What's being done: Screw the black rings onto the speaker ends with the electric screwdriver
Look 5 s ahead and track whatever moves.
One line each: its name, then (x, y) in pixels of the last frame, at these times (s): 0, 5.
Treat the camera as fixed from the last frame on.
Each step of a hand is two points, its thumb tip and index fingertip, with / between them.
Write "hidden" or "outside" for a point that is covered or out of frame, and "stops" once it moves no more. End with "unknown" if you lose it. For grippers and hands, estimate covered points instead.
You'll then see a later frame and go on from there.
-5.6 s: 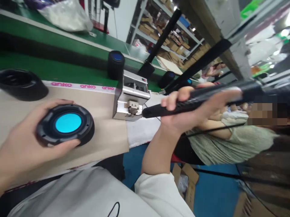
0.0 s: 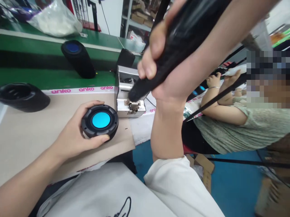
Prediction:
black electric screwdriver: (177, 45) (66, 95)
black cylindrical speaker with blue end: (100, 122) (89, 56)
right hand: (197, 9)/(161, 43) (16, 77)/(55, 91)

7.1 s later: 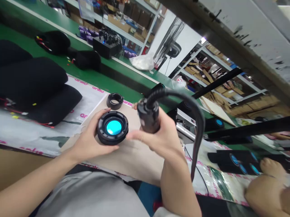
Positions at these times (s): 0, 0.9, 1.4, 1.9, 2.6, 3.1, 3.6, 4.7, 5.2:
black electric screwdriver: (149, 116) (162, 137) (169, 148) (152, 141) (147, 141) (244, 168) (269, 162) hidden hidden
black cylindrical speaker with blue end: (112, 128) (120, 133) (119, 136) (125, 136) (124, 138) (123, 140) (141, 137) (153, 141) (154, 142)
black plastic ring: (113, 127) (132, 132) (146, 136) (130, 135) (125, 136) (126, 139) (146, 138) (160, 143) (163, 144)
left hand: (119, 143)/(109, 109) (123, 145)/(123, 117) (123, 146)/(130, 122) (130, 149)/(129, 117) (129, 162)/(125, 116) (127, 151)/(126, 123) (145, 146)/(146, 125) (158, 152)/(156, 127) (159, 154)/(158, 130)

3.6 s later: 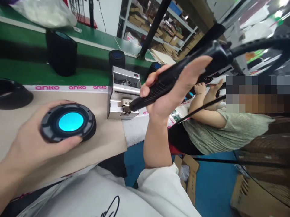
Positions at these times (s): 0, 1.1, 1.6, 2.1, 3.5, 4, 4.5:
black electric screwdriver: (174, 77) hidden hidden (163, 65) hidden hidden hidden
black cylindrical speaker with blue end: (69, 124) (79, 121) (77, 122) (81, 121) (72, 130) (77, 136) (80, 123)
black plastic ring: (68, 122) (80, 119) (78, 119) (81, 119) (72, 120) (74, 127) (80, 117)
left hand: (80, 130)/(71, 105) (94, 129)/(84, 102) (95, 130)/(85, 103) (93, 129)/(83, 102) (95, 127)/(89, 99) (95, 124)/(91, 103) (91, 125)/(83, 99)

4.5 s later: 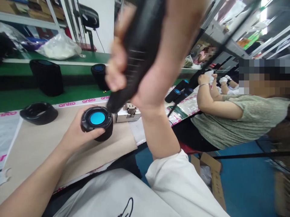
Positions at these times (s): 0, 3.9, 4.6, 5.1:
black electric screwdriver: (138, 51) (140, 54) (29, 104) (35, 102)
black cylindrical speaker with blue end: (98, 123) (79, 77) stops
black cylindrical speaker with blue end: hidden outside (31, 146) (31, 145)
black plastic ring: (97, 119) (72, 69) stops
black plastic ring: (39, 112) (39, 112) (37, 115) (12, 120)
left hand: (105, 126)/(96, 108) outside (45, 155)/(9, 134) (42, 156)/(6, 127)
right hand: outside/(108, 45) (156, 7)/(146, 25) (37, 121)/(30, 102) (10, 137)/(8, 97)

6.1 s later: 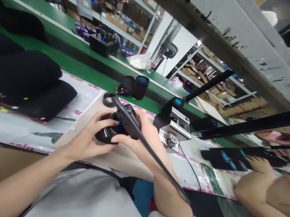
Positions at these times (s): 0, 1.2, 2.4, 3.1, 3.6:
black electric screwdriver: (129, 121) (118, 121) (126, 121) (120, 122) (203, 137)
black cylindrical speaker with blue end: (108, 130) (102, 128) (103, 129) stops
black plastic ring: (111, 127) (102, 125) (102, 127) (101, 128) (104, 129)
left hand: (114, 141)/(119, 123) (100, 140)/(95, 104) (98, 143)/(100, 104) (109, 158)/(104, 106) (110, 144)/(106, 113)
right hand: (115, 136)/(127, 114) (99, 144)/(115, 110) (106, 147)/(112, 111) (108, 142)/(111, 113) (209, 125)/(203, 118)

